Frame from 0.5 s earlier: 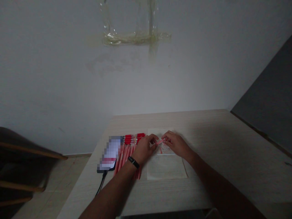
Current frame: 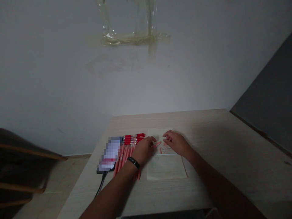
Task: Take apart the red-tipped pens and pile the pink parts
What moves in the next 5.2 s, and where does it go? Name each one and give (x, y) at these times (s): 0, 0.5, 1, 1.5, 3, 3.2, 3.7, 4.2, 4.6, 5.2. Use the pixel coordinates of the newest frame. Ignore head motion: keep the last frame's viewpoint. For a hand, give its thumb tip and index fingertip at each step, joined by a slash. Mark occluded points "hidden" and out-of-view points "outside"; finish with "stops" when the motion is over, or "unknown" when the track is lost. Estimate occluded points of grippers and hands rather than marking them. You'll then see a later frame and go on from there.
sheet of white paper: (165, 155) (165, 155) (165, 155) (165, 155) (163, 148) stops
left hand: (155, 146)/(157, 142) (156, 147)/(158, 143) (149, 135)/(148, 136) (148, 134)/(147, 138) (153, 141)/(154, 141) (150, 138)/(152, 138) (150, 137)/(151, 138) (154, 143)/(157, 142) stops
right hand: (165, 140)/(164, 138) (165, 140)/(164, 139) (179, 131)/(182, 134) (177, 137)/(177, 137) (174, 134)/(171, 132) (174, 131)/(174, 132) (174, 132)/(173, 133) (164, 140)/(164, 140) (161, 143)/(162, 141) (162, 143)/(162, 143)

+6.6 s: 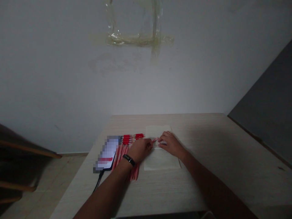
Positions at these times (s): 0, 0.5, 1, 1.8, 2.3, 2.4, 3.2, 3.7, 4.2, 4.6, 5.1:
left hand: (151, 147)/(152, 148) (151, 147)/(152, 148) (152, 146)/(154, 147) (154, 141)/(154, 144) (155, 140)/(155, 143) (155, 141)/(155, 143) (158, 145)/(157, 146) (149, 142)/(151, 140) (151, 144)/(153, 141) (149, 145)/(152, 144) (151, 145)/(155, 143)
right hand: (159, 146)/(159, 143) (159, 145)/(160, 145) (161, 140)/(162, 141) (160, 142)/(160, 143) (160, 143)/(159, 143) (160, 143)/(159, 143) (159, 145)/(158, 145) (166, 138)/(165, 139) stops

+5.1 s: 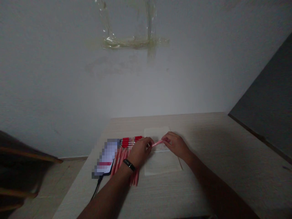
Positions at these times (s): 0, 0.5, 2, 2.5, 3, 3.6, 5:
thin white pen refill: (162, 151) (162, 151) (161, 152) (160, 148) (156, 145) stops
right hand: (163, 141)/(163, 142) (164, 142)/(160, 138) (168, 150)/(167, 151) (162, 150)/(162, 150) (167, 145)/(167, 145) (167, 141)/(167, 143) (164, 143)/(165, 143)

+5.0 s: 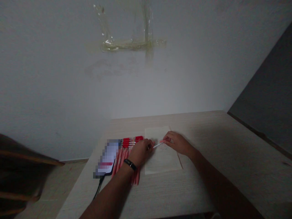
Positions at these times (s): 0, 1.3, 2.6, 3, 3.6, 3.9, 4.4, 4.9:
pink pen tip section: (165, 141) (166, 141) (161, 146) (161, 147) (163, 141) (163, 141) (167, 137) (168, 138)
thin white pen refill: (157, 145) (157, 145) hidden hidden (157, 140) (157, 141) (162, 138) (161, 139)
left hand: (154, 147)/(153, 149) (152, 148)/(152, 149) (156, 151)/(157, 148) (155, 151)/(157, 147) (153, 143)/(154, 142) stops
right hand: (164, 142)/(165, 142) (167, 142)/(167, 142) (159, 149)/(160, 149) (157, 150)/(157, 150) (164, 143)/(163, 142) (165, 143)/(163, 143) (170, 140)/(167, 140) (170, 140)/(167, 140)

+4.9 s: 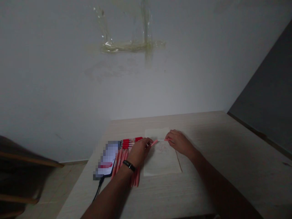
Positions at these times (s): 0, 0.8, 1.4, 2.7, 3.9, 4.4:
pink pen upper barrel: (153, 143) (155, 145) (155, 144) (155, 144) (160, 147) (155, 142)
pink pen tip section: (167, 139) (164, 143) (165, 141) (165, 141) (166, 139) (143, 136)
left hand: (149, 146)/(153, 145) (151, 146)/(155, 146) (149, 145)/(154, 145) (150, 146)/(154, 146) (158, 151)/(160, 149) (154, 141)/(152, 141)
right hand: (170, 141)/(167, 141) (164, 142)/(160, 140) (164, 144)/(164, 142) (165, 141)/(168, 144) (164, 140)/(167, 144) (163, 148)/(159, 144)

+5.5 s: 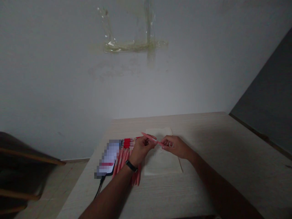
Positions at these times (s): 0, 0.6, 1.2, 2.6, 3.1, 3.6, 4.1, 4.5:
pink pen upper barrel: (157, 142) (171, 136) (175, 131) (170, 135) (169, 137) (167, 140) (167, 140) (165, 142)
pink pen tip section: (146, 136) (161, 144) (169, 137) (163, 139) (163, 143) (160, 147) stops
sheet of white paper: (162, 152) (162, 152) (162, 155) (165, 157) (166, 153) stops
left hand: (157, 142)/(156, 140) (160, 147)/(159, 145) (159, 159)/(160, 152) (159, 161)/(162, 149) (157, 162)/(160, 150) (156, 160)/(159, 149) (155, 161)/(157, 148) (155, 162)/(157, 148)
right hand: (162, 148)/(161, 146) (167, 140)/(165, 141) (171, 133)/(172, 137) (166, 136)/(166, 139) (166, 139)/(167, 143) (162, 144)/(163, 148) stops

